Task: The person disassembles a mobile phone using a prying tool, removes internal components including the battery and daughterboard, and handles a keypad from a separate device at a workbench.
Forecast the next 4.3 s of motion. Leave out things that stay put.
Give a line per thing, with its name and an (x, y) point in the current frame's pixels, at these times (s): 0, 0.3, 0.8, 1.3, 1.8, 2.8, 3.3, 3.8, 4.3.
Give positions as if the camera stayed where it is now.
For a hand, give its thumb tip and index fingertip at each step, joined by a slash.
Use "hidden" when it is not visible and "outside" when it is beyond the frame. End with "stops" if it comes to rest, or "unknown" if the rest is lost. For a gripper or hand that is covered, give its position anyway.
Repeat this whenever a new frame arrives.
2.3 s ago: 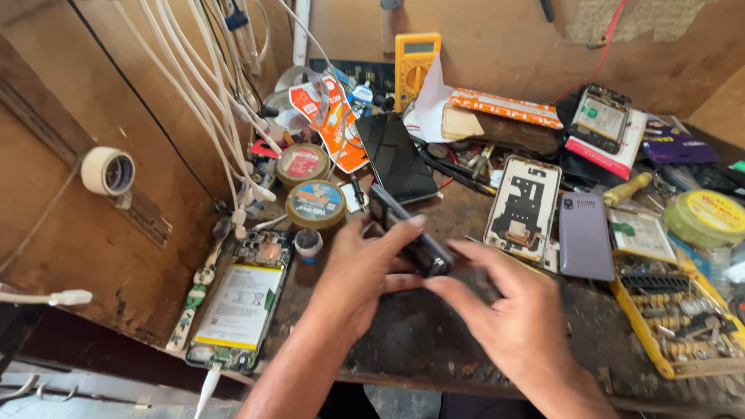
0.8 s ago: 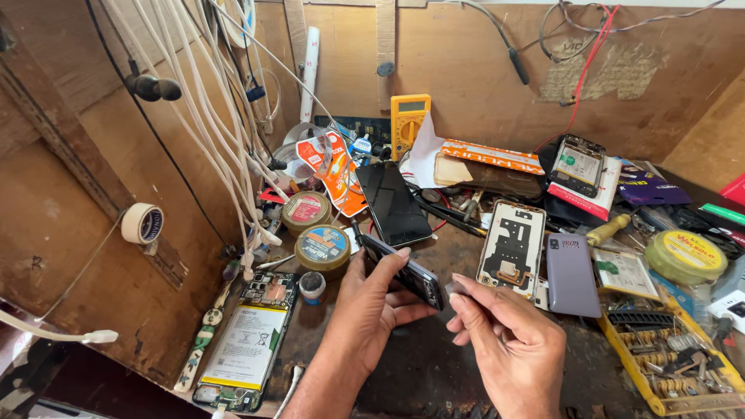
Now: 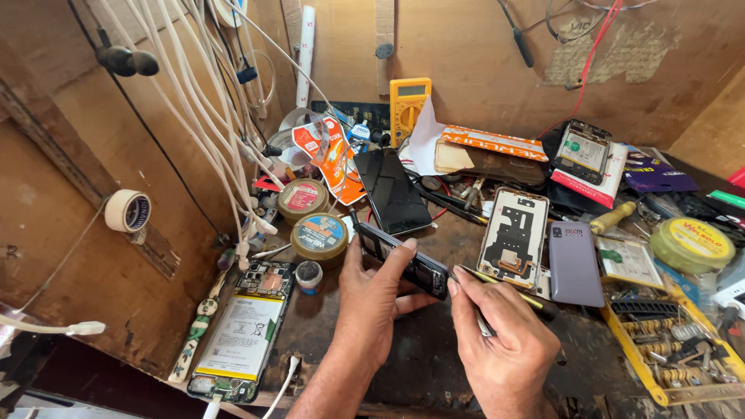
black keypad phone: (403, 260) (406, 258) (407, 260) (410, 260) (412, 258) (420, 261) (424, 267) (423, 266) (431, 264)
purple phone front cover: (404, 251) (407, 250) (408, 251) (413, 252) (416, 252) (423, 255) (429, 261) (429, 260) (441, 260)
flat metal prying tool: (478, 317) (458, 299) (459, 301) (471, 290) (480, 296) (484, 303) (486, 307) (476, 302) (487, 304)
left hand: (410, 246)/(389, 235) (417, 247)/(389, 230) (420, 251)/(372, 224) (427, 254)/(363, 221) (431, 259)/(374, 215) (441, 265)/(372, 212) (445, 275)/(373, 215) (452, 275)/(381, 214) (461, 278)/(399, 210)
right hand: (456, 284)/(463, 265) (460, 291)/(461, 276) (464, 292)/(463, 279) (469, 293)/(471, 283) (467, 296)/(467, 292) (481, 316)/(474, 292) (485, 323)/(485, 295) (480, 312)/(488, 306) (484, 307)/(491, 298)

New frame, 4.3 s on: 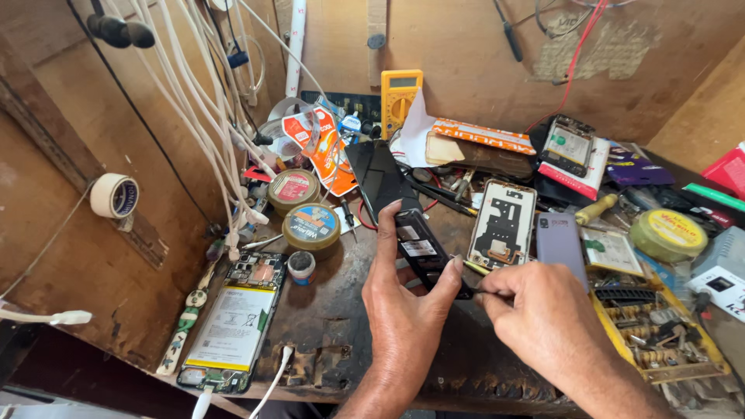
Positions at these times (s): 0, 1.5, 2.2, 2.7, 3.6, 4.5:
black keypad phone: (426, 251) (404, 254) stops
purple phone front cover: (436, 248) (406, 249) stops
flat metal prying tool: (480, 292) (488, 299) (478, 285) (472, 276) (501, 291) (479, 299)
left hand: (456, 265)/(395, 198) (416, 249)/(364, 205) (420, 247)/(372, 206) (419, 247)/(368, 206) (411, 247)/(363, 208) (439, 264)/(368, 204)
right hand: (478, 295)/(484, 285) (459, 289)/(457, 267) (453, 299)/(449, 268) (461, 278)/(459, 264) (464, 288)/(466, 269) (451, 289)/(450, 269)

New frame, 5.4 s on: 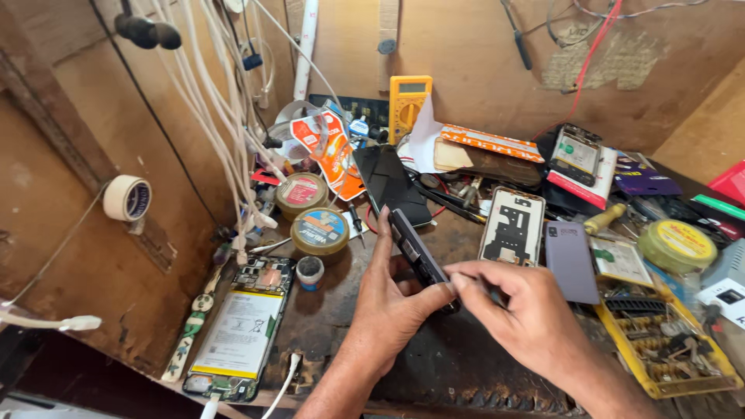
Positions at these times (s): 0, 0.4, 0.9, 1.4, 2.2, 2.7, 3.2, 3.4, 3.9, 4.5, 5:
black keypad phone: (420, 258) (429, 258) (434, 258) (437, 258) (434, 257) (433, 260) (432, 262) (430, 262) (417, 253) (414, 252) (419, 260)
purple phone front cover: (425, 255) (436, 255) (442, 255) (446, 255) (441, 253) (440, 258) (439, 259) (438, 260) (418, 250) (415, 250) (420, 258)
flat metal prying tool: (492, 287) (490, 276) (495, 272) (492, 267) (479, 258) (463, 238) (448, 219) (449, 216) hidden hidden hidden
left hand: (451, 290)/(382, 213) (455, 293)/(390, 207) (462, 295)/(401, 205) (461, 294)/(406, 209) (457, 292)/(411, 209) (452, 297)/(414, 214) (450, 293)/(416, 216) (450, 293)/(422, 217) (431, 284)/(386, 211) (432, 293)/(387, 211) (435, 294)/(392, 215)
right hand: (463, 285)/(459, 273) (458, 277)/(455, 274) (456, 279)/(448, 276) (459, 280)/(458, 275) (446, 260)/(452, 273) (432, 239)/(417, 204) (428, 225)/(413, 217) (422, 222)/(410, 218) (439, 282)/(438, 274) (437, 303)/(441, 266) (442, 306)/(433, 260)

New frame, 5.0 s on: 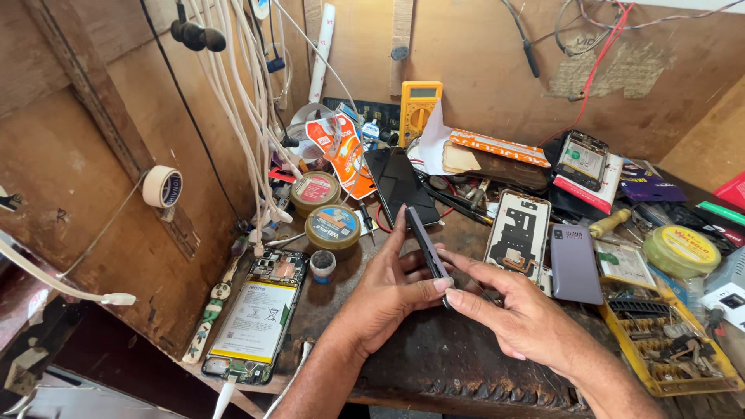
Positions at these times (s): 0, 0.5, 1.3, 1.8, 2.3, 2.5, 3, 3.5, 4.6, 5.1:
flat metal prying tool: hidden hidden hidden hidden hidden hidden hidden (508, 263) (428, 230) (424, 223)
left hand: (443, 284)/(402, 210) (444, 285)/(404, 211) (443, 288)/(409, 211) (441, 281)/(412, 218) (441, 281)/(413, 217) (440, 282)/(412, 216) (444, 261)/(411, 217) (447, 262)/(404, 216) (447, 255)/(411, 215) (444, 252)/(401, 215)
right hand: (449, 295)/(440, 254) (453, 293)/(442, 253) (457, 293)/(441, 254) (460, 289)/(441, 259) (464, 292)/(441, 259) (460, 293)/(440, 257) (464, 295)/(446, 266) (501, 239)/(481, 248) (429, 230)/(433, 219) (425, 236)/(425, 224)

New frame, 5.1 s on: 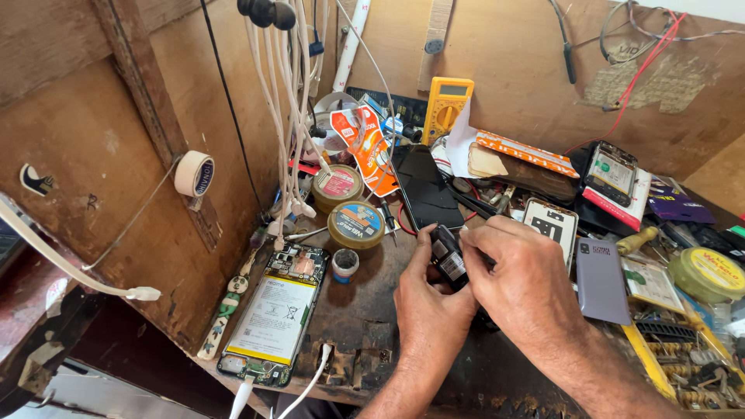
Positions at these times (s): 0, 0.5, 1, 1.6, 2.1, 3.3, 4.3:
black keypad phone: (456, 265) (474, 278) (463, 287) (472, 262) (476, 263) (480, 268) (490, 278)
purple phone front cover: (459, 251) (481, 272) hidden hidden (467, 267) (474, 272) (493, 273)
flat metal prying tool: (466, 235) (503, 266) (527, 280) (529, 307) (528, 298) (542, 294) (489, 239)
left hand: (484, 267)/(436, 223) (492, 283)/(436, 219) (494, 260)/(463, 254) (445, 251)/(455, 229) (455, 253)/(457, 227) (486, 268)/(458, 223) (506, 274)/(473, 235)
right hand: (466, 249)/(466, 237) (479, 241)/(476, 242) (517, 266)/(509, 277) (478, 309)/(499, 280) (482, 305)/(505, 292) (504, 304)/(510, 305) (494, 247)/(504, 237)

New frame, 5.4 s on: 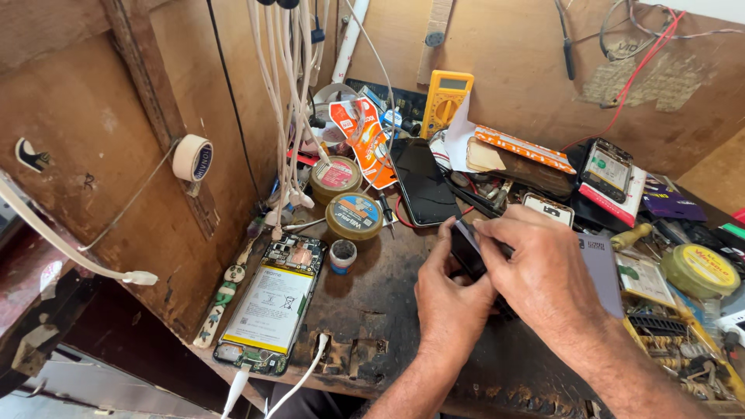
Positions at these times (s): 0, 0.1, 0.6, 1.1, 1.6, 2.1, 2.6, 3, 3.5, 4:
black keypad phone: (473, 258) (478, 265) (495, 269) (483, 261) (485, 265) (498, 273) (509, 293) (508, 294) (506, 295) (509, 287)
purple phone front cover: (471, 246) (474, 253) (495, 267) (474, 266) (478, 272) (492, 269) (491, 282) (491, 281) (474, 272) (466, 260)
flat metal prying tool: (477, 230) (477, 233) (505, 219) (537, 287) (543, 285) (556, 316) (569, 348) stops
left hand: (504, 264)/(453, 219) (501, 258)/(453, 216) (508, 271)/(456, 211) (487, 267)/(442, 212) (492, 270)/(446, 215) (506, 265)/(463, 219) (509, 255)/(491, 266) (506, 256)/(486, 266) (497, 251)/(475, 261) (493, 239)/(471, 252)
right hand: (479, 239)/(480, 225) (479, 236)/(481, 220) (514, 218)/(513, 205) (499, 301)/(495, 260) (500, 294)/(491, 256) (515, 290)/(497, 261) (539, 278)/(525, 284) (533, 275)/(526, 285) (533, 283)/(509, 276) (536, 281)/(513, 286)

